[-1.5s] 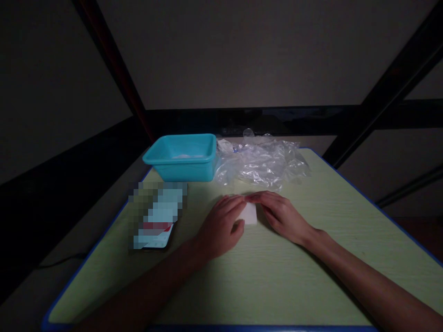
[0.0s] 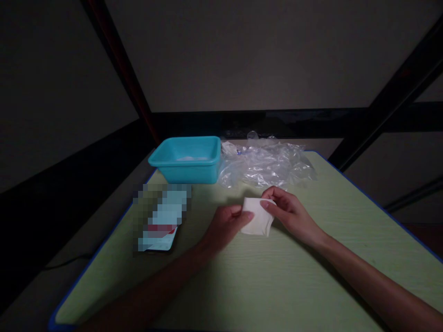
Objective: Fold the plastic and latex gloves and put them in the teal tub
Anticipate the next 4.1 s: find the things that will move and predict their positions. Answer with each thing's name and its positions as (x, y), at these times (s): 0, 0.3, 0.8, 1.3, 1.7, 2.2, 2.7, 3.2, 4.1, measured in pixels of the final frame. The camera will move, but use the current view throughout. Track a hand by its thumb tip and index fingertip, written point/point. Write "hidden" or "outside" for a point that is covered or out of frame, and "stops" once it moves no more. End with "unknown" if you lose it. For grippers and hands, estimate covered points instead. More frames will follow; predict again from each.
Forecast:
folded white latex glove: (257, 217) (253, 216) (253, 214) (253, 209) (252, 207) (249, 207) (250, 207) (250, 205) (251, 203)
left hand: (254, 213)/(252, 223) (248, 210)/(245, 224) (248, 207)/(246, 221) (246, 212)/(239, 186) (243, 211)/(251, 204) (244, 213)/(244, 198) (244, 214)/(244, 199) (245, 212)/(233, 187) (246, 207)/(244, 193)
right hand: (260, 202)/(265, 206) (254, 213)/(259, 194) (258, 208)/(274, 200) (261, 202)/(276, 207) (258, 200)/(259, 204) (253, 212)/(249, 194) (256, 212)/(250, 195) (258, 206)/(254, 188) (260, 200)/(254, 181)

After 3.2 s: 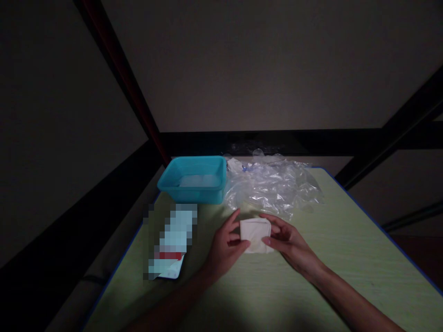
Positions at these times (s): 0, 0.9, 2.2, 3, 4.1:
left hand: (251, 243)/(239, 211) (251, 241)/(249, 219) (255, 248)/(252, 224) (247, 239)/(246, 218) (204, 187)/(198, 196)
right hand: (263, 241)/(259, 217) (265, 235)/(260, 210) (262, 251)/(255, 228) (263, 255)/(255, 231) (261, 249)/(256, 230)

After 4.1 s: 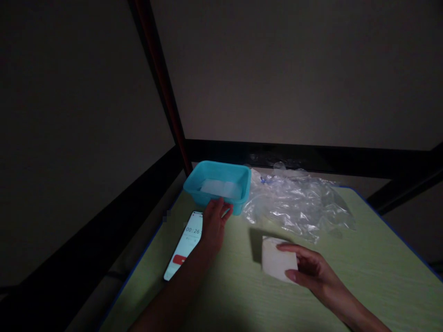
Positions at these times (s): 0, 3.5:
folded white latex glove: (278, 259) (220, 231)
teal plastic tub: (218, 186) (249, 249)
left hand: (226, 197)/(219, 204) (252, 287)/(258, 291)
right hand: (286, 272)/(278, 250) (228, 238)/(221, 233)

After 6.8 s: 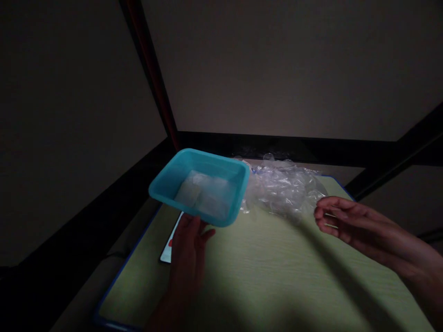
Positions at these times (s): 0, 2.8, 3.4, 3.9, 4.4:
teal plastic tub: (201, 186) (194, 173) stops
left hand: (202, 213)/(198, 211) (207, 294)/(196, 328) (261, 217)/(271, 215) (256, 218)/(254, 200) (253, 216)/(246, 198)

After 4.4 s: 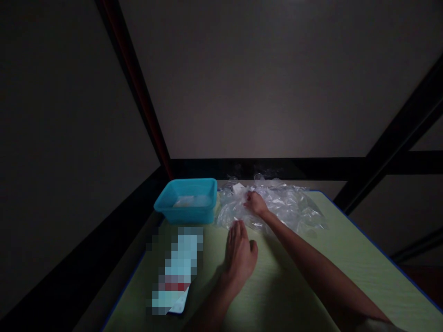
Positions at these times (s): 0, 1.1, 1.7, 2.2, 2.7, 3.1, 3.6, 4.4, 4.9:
white latex glove: hidden (263, 198) (271, 183) (284, 186) (316, 240) (326, 235) (359, 251) (349, 290) (282, 313)
bunch of clear plastic gloves: (271, 206) (264, 212) (267, 208) (272, 211) (271, 224) (268, 221) (266, 218) (272, 208) (272, 217)
left hand: (250, 242)/(241, 222) (249, 240)/(246, 223) (268, 257)/(275, 233) (253, 236)/(256, 220) (274, 202)/(276, 202) (246, 202)/(252, 207) (255, 266)/(257, 249) (245, 209)/(242, 202) (234, 245)/(242, 248)

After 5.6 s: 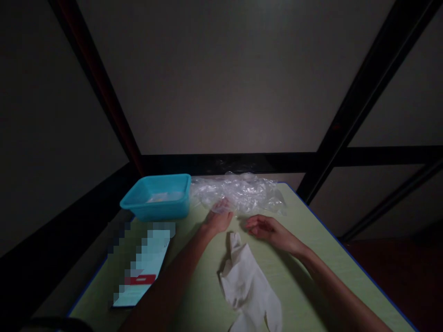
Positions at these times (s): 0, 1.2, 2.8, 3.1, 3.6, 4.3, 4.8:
white latex glove: (248, 286) (248, 286) (233, 258) (234, 259) (232, 259) (233, 255) (238, 248)
left hand: (231, 213)/(232, 204) (221, 226)/(222, 215) (216, 242)/(213, 241) (218, 246)/(212, 249) (217, 246)/(212, 249) (218, 246)/(213, 248) (217, 244)/(214, 239)
right hand: (250, 233)/(246, 227) (248, 232)/(246, 234) (259, 224)/(263, 223) (262, 222)/(262, 222) (259, 232)/(260, 219) (266, 225)/(265, 217) (271, 223)/(267, 216)

